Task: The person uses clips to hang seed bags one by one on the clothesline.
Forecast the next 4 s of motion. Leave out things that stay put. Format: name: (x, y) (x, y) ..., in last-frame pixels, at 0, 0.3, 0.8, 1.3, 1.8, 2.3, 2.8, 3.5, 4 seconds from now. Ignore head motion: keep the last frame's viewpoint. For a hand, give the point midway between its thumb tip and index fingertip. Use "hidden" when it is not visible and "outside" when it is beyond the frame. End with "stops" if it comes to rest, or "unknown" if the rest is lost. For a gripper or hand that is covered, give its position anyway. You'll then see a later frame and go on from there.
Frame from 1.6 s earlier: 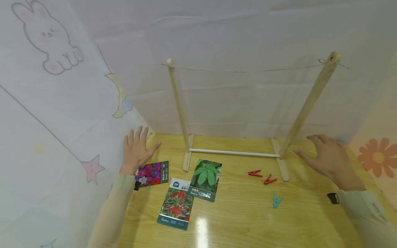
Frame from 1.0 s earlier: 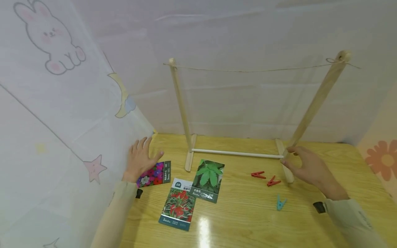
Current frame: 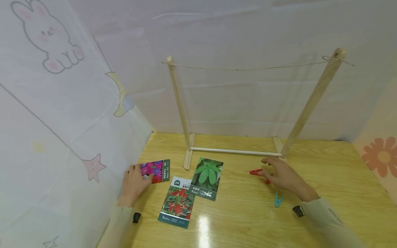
seed packet with pink and purple flowers: (153, 172) (153, 172) (152, 173) (153, 173) (152, 172) (151, 172) (149, 166) (153, 163) (158, 160)
red clothespin: (256, 172) (256, 172) (256, 172) (256, 173) (256, 173) (256, 170) (256, 167) (256, 162) (256, 156)
left hand: (149, 171) (146, 175) (144, 178) (144, 179) (142, 179) (140, 177) (137, 170) (142, 162) (148, 158)
right hand: (266, 168) (264, 171) (262, 174) (263, 175) (264, 175) (264, 170) (264, 167) (263, 161) (264, 156)

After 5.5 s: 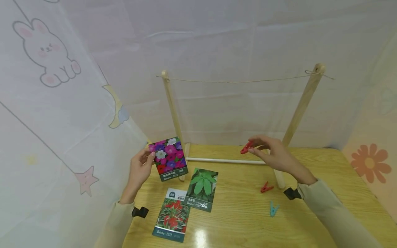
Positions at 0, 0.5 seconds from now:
right hand: (254, 146) (249, 140)

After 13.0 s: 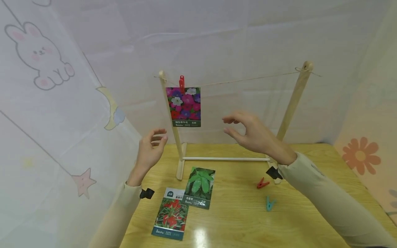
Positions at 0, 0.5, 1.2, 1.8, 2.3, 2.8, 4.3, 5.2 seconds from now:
left hand: (170, 134) (172, 142) (168, 152) (173, 164) (173, 175) (174, 184) (175, 199) (168, 197)
right hand: (228, 126) (242, 136) (259, 148) (265, 159) (271, 169) (272, 178) (273, 198) (270, 200)

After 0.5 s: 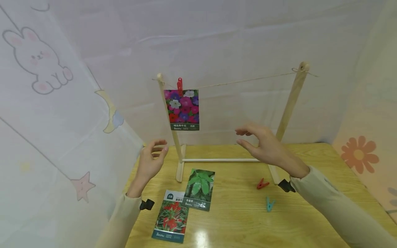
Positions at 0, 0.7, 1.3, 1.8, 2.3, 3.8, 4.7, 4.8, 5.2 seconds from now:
left hand: (170, 145) (167, 155) (171, 168) (172, 179) (172, 188) (174, 204) (166, 202) stops
right hand: (241, 138) (258, 149) (265, 161) (271, 171) (272, 181) (274, 202) (271, 204) (272, 205) (273, 202)

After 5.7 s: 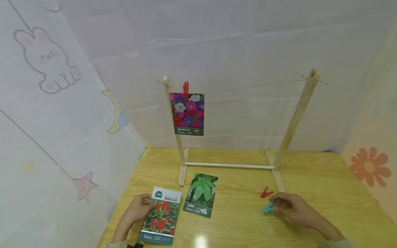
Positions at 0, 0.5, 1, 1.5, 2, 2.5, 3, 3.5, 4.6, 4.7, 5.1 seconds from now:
seed packet with red flowers: (161, 216) (164, 210) (171, 204) (180, 199) (185, 194) (192, 186) (197, 179) (202, 172) (215, 163) (216, 162) (219, 156)
turquoise clothespin: (269, 208) (270, 202) (270, 196) (269, 191) (269, 188) (269, 184) (269, 178) (268, 172) (268, 156) (268, 154) (266, 144)
left hand: (159, 203) (161, 198) (166, 194) (174, 188) (180, 184) (184, 180) (188, 170) (194, 164) (205, 153) (206, 152) (208, 146)
right hand: (277, 206) (278, 200) (278, 195) (278, 191) (278, 186) (278, 181) (279, 176) (278, 170) (278, 155) (278, 153) (276, 142)

